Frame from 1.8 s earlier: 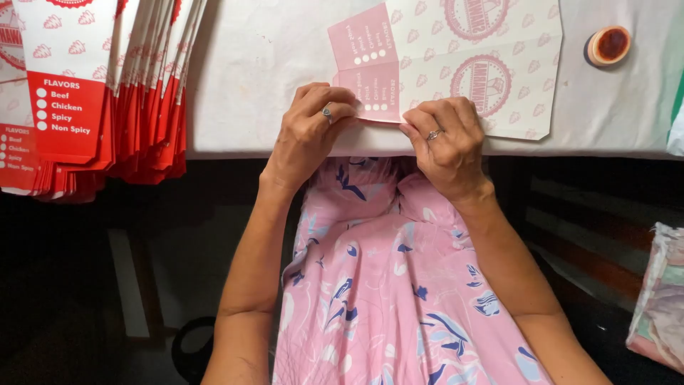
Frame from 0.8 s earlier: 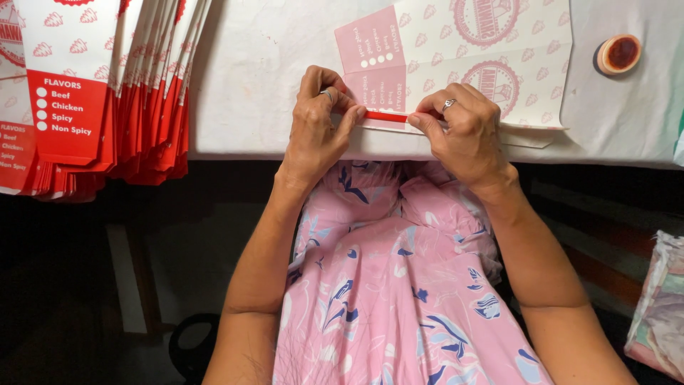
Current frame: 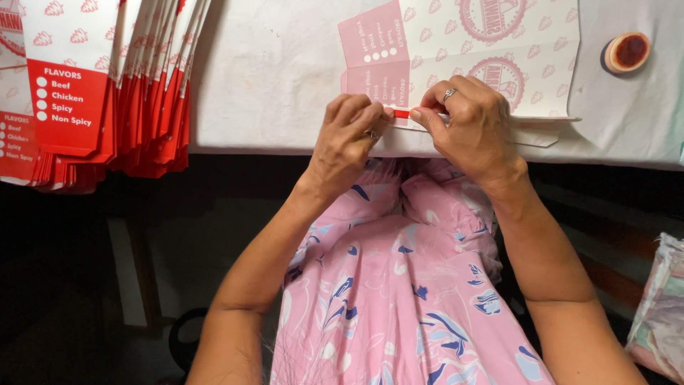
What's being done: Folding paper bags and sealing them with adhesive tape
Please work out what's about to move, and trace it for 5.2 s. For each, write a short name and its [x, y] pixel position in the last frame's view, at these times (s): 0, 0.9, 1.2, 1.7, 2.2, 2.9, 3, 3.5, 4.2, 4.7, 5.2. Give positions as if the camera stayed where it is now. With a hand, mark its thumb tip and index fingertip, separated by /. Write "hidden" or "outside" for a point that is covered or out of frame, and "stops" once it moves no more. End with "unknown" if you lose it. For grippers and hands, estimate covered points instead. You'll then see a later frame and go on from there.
small round orange cap: [627, 53] [627, 53] [627, 53] [627, 53] [627, 53] [627, 53] [628, 49] [524, 131] [547, 130] [454, 121] [400, 111]
left hand: [389, 118]/[387, 125] [421, 174]/[425, 115] [422, 185]/[449, 117] [420, 182]/[450, 116] [416, 180]/[448, 116] [418, 177]/[451, 116] [417, 177]/[449, 116] [416, 169]/[446, 115] [416, 159]/[446, 116] [419, 147]/[411, 98] [427, 151]/[409, 105]
right hand: [414, 110]/[428, 108] [451, 117]/[462, 116] [481, 121]/[495, 121] [483, 121]/[512, 122] [511, 119]/[539, 126] [614, 79]/[640, 74] [604, 57]/[633, 58] [507, 129]/[521, 128] [530, 123]/[543, 124] [437, 134]/[457, 101] [420, 130]/[439, 102]

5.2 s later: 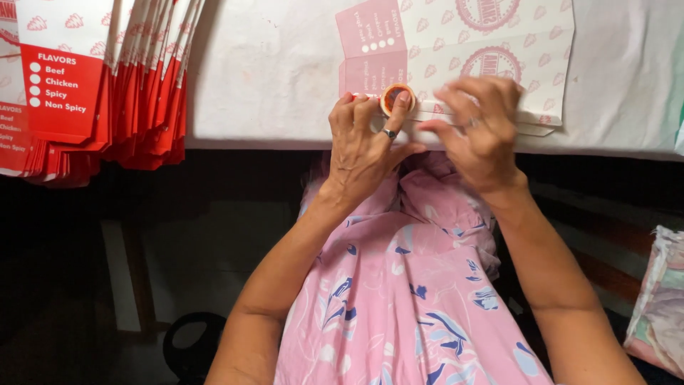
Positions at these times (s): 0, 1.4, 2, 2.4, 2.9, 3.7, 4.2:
red and white shawarma paper bag: [456, 56] [455, 55] [462, 38] [451, 41] [444, 50] [464, 70] [465, 72]
small round orange cap: [398, 102] hidden [317, 83] stops
left hand: [425, 142]/[407, 95] [321, 110]/[337, 76] [433, 134]/[430, 109] [439, 132]/[424, 92] [439, 130]/[424, 92] [379, 81]/[383, 91] [378, 78]/[379, 94]
right hand: [418, 119]/[437, 91] [444, 107]/[449, 109] [442, 89]/[452, 97] unknown

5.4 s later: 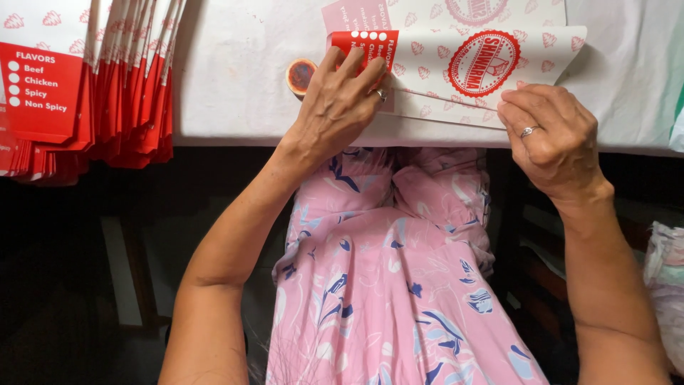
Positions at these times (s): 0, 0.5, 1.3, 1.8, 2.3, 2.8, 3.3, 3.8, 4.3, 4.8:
red and white shawarma paper bag: [454, 64] [453, 63] [455, 66] [451, 60] [448, 55] [447, 53] [447, 57] [447, 60] [452, 61] [426, 30]
small round orange cap: [302, 77] [302, 77] [301, 87] [376, 34] [533, 28] [339, 39] [519, 20] [526, 18] [572, 118] [612, 102]
left hand: [365, 77]/[367, 90] [387, 91]/[415, 79] [428, 132]/[418, 91] [436, 152]/[446, 93] [438, 153]/[458, 85] [436, 146]/[439, 101] [437, 154]/[459, 87] [434, 154]/[457, 86] [412, 97]/[466, 80] [365, 49]/[386, 40]
right hand: [507, 98]/[503, 106] [510, 100]/[484, 106] [299, 86]/[297, 84] [365, 47]/[363, 33] [506, 34]/[512, 22] [332, 46]/[326, 34] [495, 30]/[502, 15] [502, 28]/[509, 14] [560, 114]/[569, 106] [598, 95]/[617, 85]

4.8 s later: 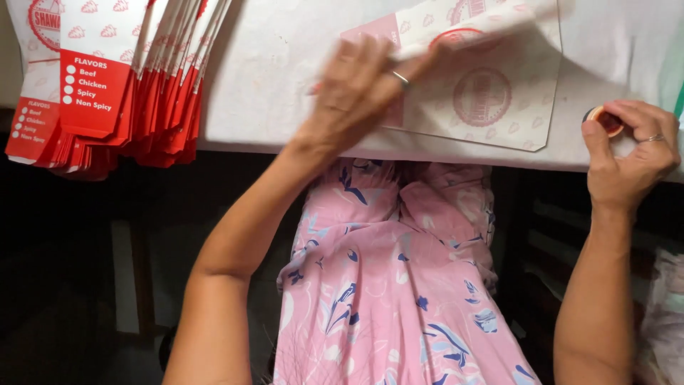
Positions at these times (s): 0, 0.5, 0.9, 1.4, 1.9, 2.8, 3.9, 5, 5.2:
red and white shawarma paper bag: [433, 48] [88, 54] [100, 48] stops
red and white shawarma paper bag: [454, 83] [454, 83] [454, 83] [452, 68] [451, 67] stops
small round orange cap: [606, 121] [608, 117] [608, 101] stops
left hand: [377, 65]/[397, 57] [138, 70]/[71, 59] [176, 83]/[68, 50] [402, 127]/[401, 111] [406, 116]/[403, 114] [406, 126]/[402, 115] [404, 118]/[403, 112] [402, 106]/[395, 109] [402, 110]/[396, 109]
right hand: [593, 115]/[610, 106] [579, 110]/[617, 104] [528, 116]/[535, 106] [466, 127]/[474, 125] [466, 127]/[474, 124] [466, 118]/[476, 124] [458, 126]/[476, 126] [424, 117]/[434, 116] [405, 111]/[414, 116]

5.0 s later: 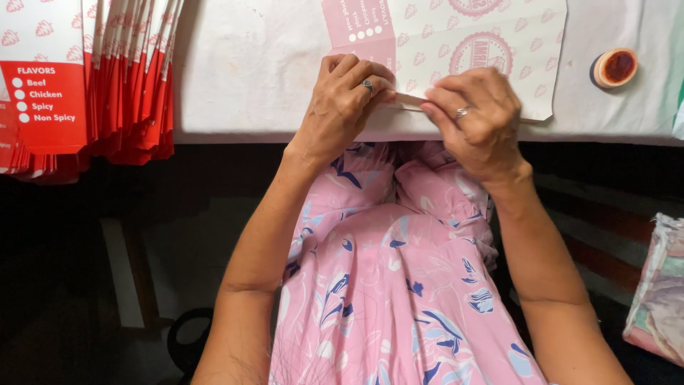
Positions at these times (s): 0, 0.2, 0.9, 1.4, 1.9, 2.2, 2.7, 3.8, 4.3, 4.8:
left hand: [394, 85]/[387, 89] [394, 89]/[388, 89] [354, 93]/[346, 92] [354, 91]/[345, 92] [349, 80]/[345, 87] [351, 80]/[339, 90] [346, 79]/[343, 89] [400, 123]/[408, 88] [410, 163]/[443, 89] [399, 127]/[466, 92]
right hand: [419, 95]/[430, 94] [398, 90]/[408, 95] [397, 92]/[406, 97] [396, 95]/[409, 96] [401, 93]/[415, 88] [402, 93]/[410, 87] [405, 90]/[411, 85] [437, 91]/[451, 88] [467, 97]/[485, 96] [480, 99]/[488, 93]

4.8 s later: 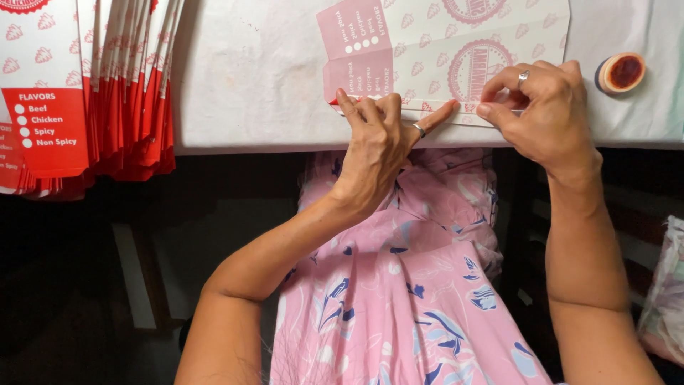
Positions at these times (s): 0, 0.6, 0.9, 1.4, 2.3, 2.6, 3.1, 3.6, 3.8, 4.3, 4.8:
small round orange cap: [622, 73] [622, 73] [622, 73] [615, 72] [537, 116] [457, 109] [400, 103] [380, 101] [381, 100] hidden hidden
left hand: [396, 138]/[462, 105] [407, 157]/[460, 103] [407, 157]/[458, 101] [388, 125]/[460, 102] [378, 116]/[458, 99] [382, 122]/[433, 102] [391, 126]/[377, 95] [399, 132]/[392, 94] [410, 130]/[392, 93] [347, 102]/[338, 87] [346, 101]/[343, 88]
right hand: [477, 108]/[485, 103] [504, 103]/[525, 106] [542, 98]/[545, 103] [591, 74]/[611, 68] [518, 117]/[532, 110] [447, 115]/[456, 105] [397, 117]/[398, 85] [391, 118]/[399, 85] [439, 132]/[448, 109] [443, 120]/[451, 111] [447, 113]/[449, 110]

